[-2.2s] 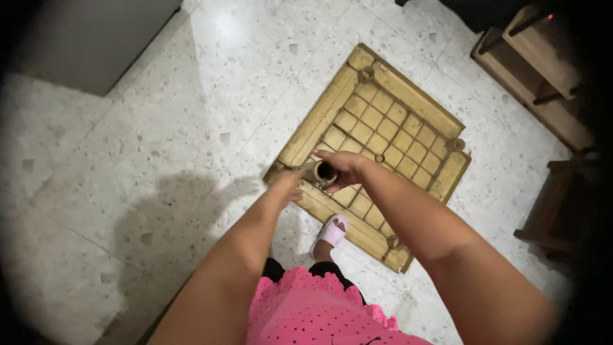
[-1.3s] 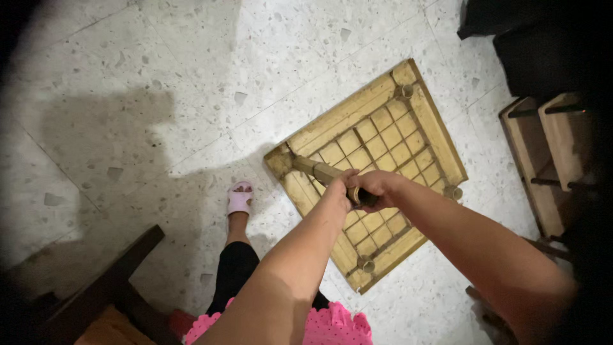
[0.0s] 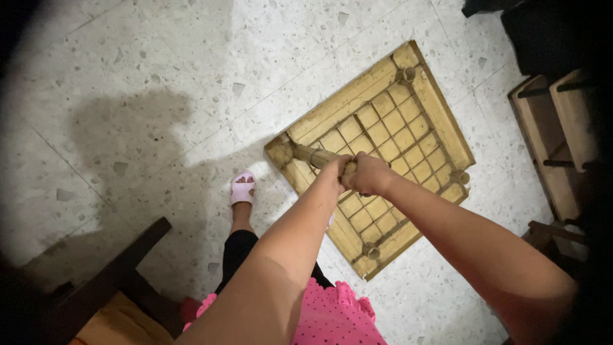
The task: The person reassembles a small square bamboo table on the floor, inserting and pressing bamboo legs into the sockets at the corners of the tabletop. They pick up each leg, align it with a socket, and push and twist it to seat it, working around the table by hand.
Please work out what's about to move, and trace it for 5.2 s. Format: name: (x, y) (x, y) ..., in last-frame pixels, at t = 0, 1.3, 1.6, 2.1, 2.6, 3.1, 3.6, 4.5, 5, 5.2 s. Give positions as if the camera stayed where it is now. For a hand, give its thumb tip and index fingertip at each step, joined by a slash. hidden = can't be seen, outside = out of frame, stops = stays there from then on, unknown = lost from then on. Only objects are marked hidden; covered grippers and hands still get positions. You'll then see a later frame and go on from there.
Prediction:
bamboo leg with wire tie: (322, 160) (331, 163) (336, 167) (337, 166) (335, 166) (334, 163) (336, 160) (333, 153) (329, 160) (328, 162)
left hand: (362, 144)/(366, 150) (362, 142)/(370, 145) (354, 150)/(366, 149) (371, 141)/(376, 154) (366, 144)/(371, 149) (359, 143)/(368, 152) (377, 143)/(381, 152) (373, 136)/(374, 148) (365, 139)/(368, 147) (354, 140)/(364, 143)
right hand: (341, 181)/(355, 166) (353, 188)/(358, 161) (367, 193)/(362, 168) (361, 188)/(380, 158) (360, 188)/(374, 164) (360, 192)/(367, 152) (354, 180)/(375, 158) (354, 171)/(379, 150) (354, 183)/(367, 155) (352, 185)/(360, 160)

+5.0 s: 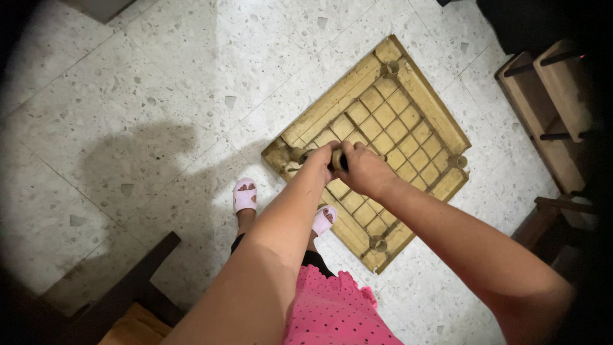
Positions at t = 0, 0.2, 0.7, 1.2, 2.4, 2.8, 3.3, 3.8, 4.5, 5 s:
bamboo leg with wire tie: (314, 157) (313, 159) (314, 158) (313, 161) (342, 177) (351, 193) (357, 192) (351, 190) stops
left hand: (345, 135)/(349, 142) (336, 137)/(345, 139) (352, 139)/(353, 151) (344, 145)/(349, 151) (347, 175)/(347, 147) (344, 203)/(378, 168) (344, 191)/(367, 176) (340, 191)/(367, 172) (336, 190)/(354, 170) (340, 189)/(363, 174)
right hand: (337, 175)/(346, 149) (335, 177)/(340, 154) (324, 175)/(348, 145) (329, 183)/(345, 158) (343, 197)/(359, 161) (337, 199)/(364, 168) (344, 195)/(364, 176) (335, 195)/(362, 166) (332, 188)/(359, 157) (334, 191)/(357, 168)

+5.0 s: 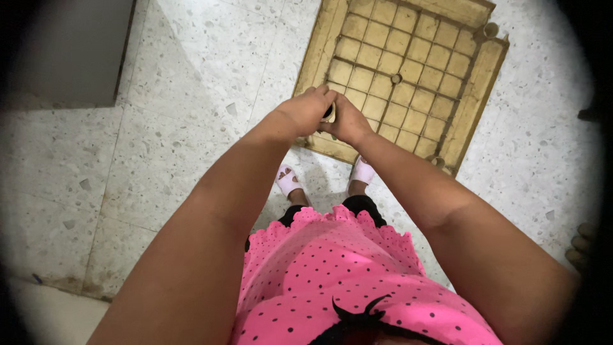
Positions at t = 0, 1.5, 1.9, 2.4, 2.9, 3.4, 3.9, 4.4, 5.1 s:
bamboo leg with wire tie: (329, 115) (356, 97) (414, 91) (511, 118) (571, 149) outside outside outside outside
left hand: (318, 123)/(329, 100) (355, 115)/(344, 83) (426, 111)/(416, 72) (532, 129)/(543, 71) (564, 161)/(608, 111) outside outside outside outside
right hand: (315, 128)/(327, 98) (353, 111)/(341, 83) (406, 112)/(403, 75) (493, 126)/(510, 83) (554, 153)/(589, 121) outside outside outside outside

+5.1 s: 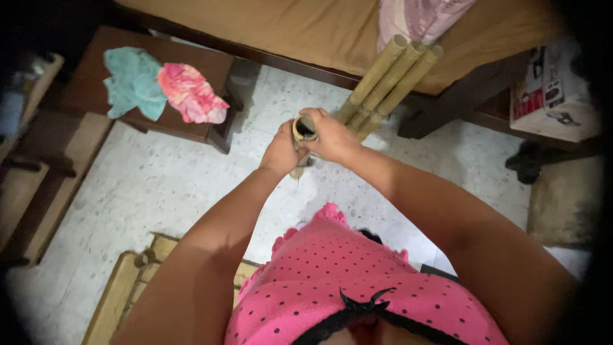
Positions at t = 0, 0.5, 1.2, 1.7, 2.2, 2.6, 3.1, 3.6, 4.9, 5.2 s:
bamboo leg with wire tie: (301, 149) (329, 79) (348, 51) (361, 42) (360, 53) (364, 83) (383, 138) (386, 185) (467, 343) (471, 336)
left hand: (306, 148)/(297, 121) (331, 67)/(329, 38) (349, 31)/(352, 7) (358, 18)/outside (358, 24)/(373, 6) (375, 62)/(397, 44) (388, 124)/(416, 112) (398, 180)/(429, 177) outside outside
right hand: (301, 144)/(302, 111) (328, 63)/(334, 32) (349, 22)/(356, 5) (358, 3)/outside (357, 17)/(376, 8) (378, 46)/(403, 39) (390, 112)/(421, 109) (401, 174)/(434, 177) outside outside

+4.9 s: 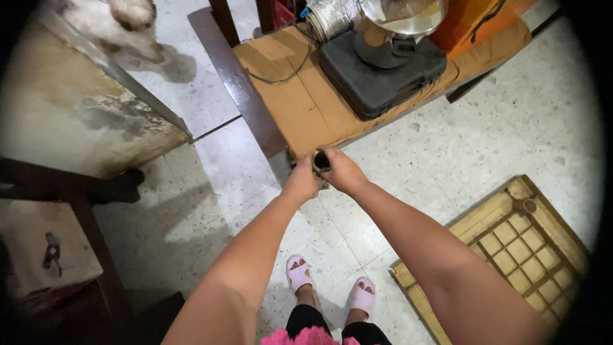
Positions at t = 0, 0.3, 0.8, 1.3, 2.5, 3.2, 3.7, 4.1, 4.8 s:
bamboo leg with wire tie: (322, 170) (312, 169) (308, 165) (306, 167) (307, 171) (307, 170) (304, 174) stops
left hand: (325, 177)/(317, 151) (315, 163)/(306, 139) (307, 167)/(298, 141) (301, 178)/(296, 150) (296, 190)/(291, 158) (301, 190)/(292, 165) (312, 195)/(316, 176) (364, 246)/(367, 209) outside/(304, 322)
right hand: (319, 174)/(319, 146) (309, 161)/(307, 134) (299, 150)/(298, 128) (299, 161)/(303, 123) (294, 158)/(299, 124) (295, 161)/(302, 122) (335, 207)/(348, 171) (382, 254)/(397, 215) outside/(348, 319)

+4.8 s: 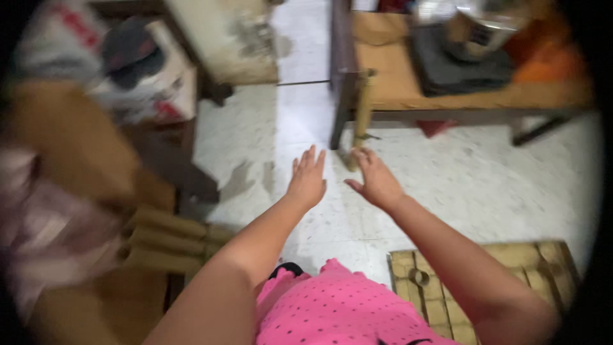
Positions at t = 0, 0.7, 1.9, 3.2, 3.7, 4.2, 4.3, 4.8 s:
plain bamboo leg: (168, 263) (168, 263) (170, 269) (405, 326) outside outside outside outside
left hand: (324, 183)/(322, 150) (200, 206)/(186, 179) (144, 273)/(126, 250) outside/(443, 335) outside outside outside outside
right hand: (347, 183)/(355, 150) (192, 203)/(186, 173) (143, 250)/(132, 224) outside/(433, 337) outside outside outside outside

